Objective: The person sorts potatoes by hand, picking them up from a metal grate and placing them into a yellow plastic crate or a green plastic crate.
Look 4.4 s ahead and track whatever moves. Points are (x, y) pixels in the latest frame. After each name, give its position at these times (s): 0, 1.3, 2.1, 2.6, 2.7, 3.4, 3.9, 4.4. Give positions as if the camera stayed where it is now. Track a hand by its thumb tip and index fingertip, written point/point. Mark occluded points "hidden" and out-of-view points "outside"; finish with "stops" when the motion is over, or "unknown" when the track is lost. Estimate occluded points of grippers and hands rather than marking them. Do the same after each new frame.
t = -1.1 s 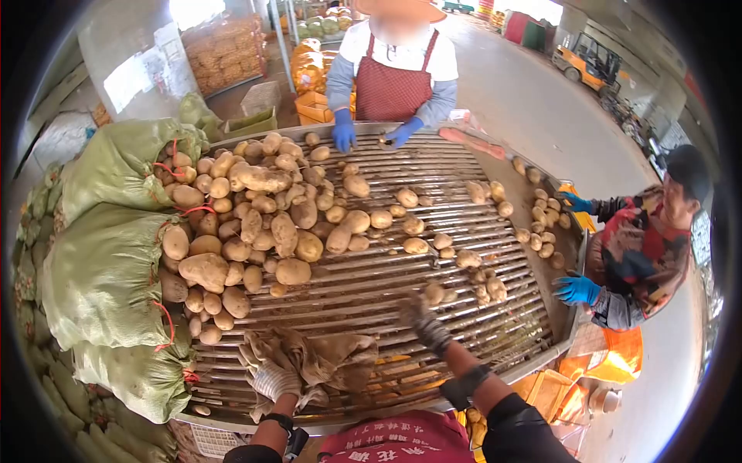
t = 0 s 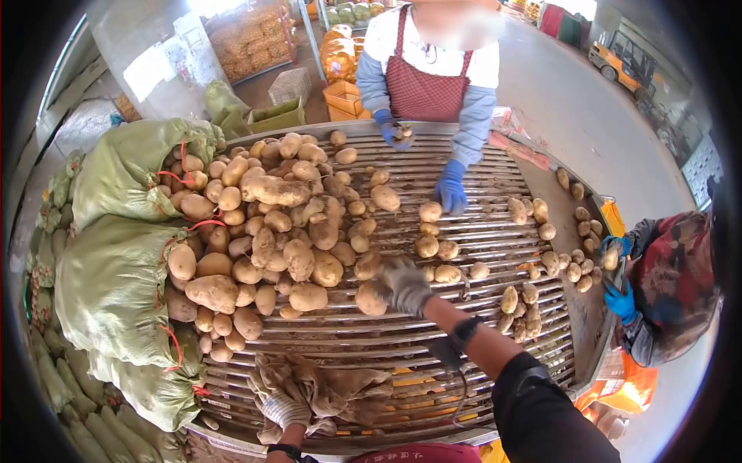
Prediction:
large smooth oval potato: (369, 266) (401, 319) (397, 330) (406, 387) (397, 393) (436, 395) (436, 395) (449, 381)
large brown potato: (371, 299) (371, 299) (371, 299) (371, 299) (371, 299) (339, 322) (431, 375) (473, 375)
right hand: (373, 296)/(376, 269) (476, 282)/(488, 259) (405, 337)/(380, 319) (394, 388)/(399, 382) (380, 407)/(386, 397) (331, 329)/(329, 306) (441, 369)/(422, 351) (448, 400)/(464, 376)

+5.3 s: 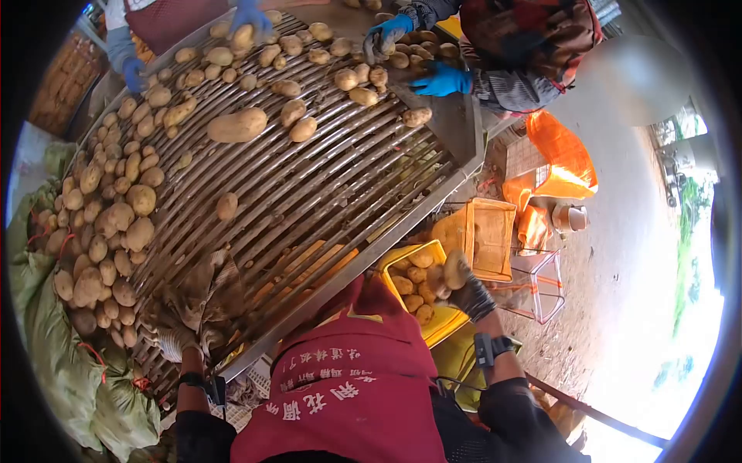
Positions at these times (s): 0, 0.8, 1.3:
small oval potato: (227, 206) (227, 206) (246, 174)
left hand: (179, 307)/(162, 309) (159, 310)/(145, 319) (164, 310)/(138, 323)
right hand: (464, 256)/(440, 269) (307, 245)/(303, 229) (251, 190)/(243, 165)

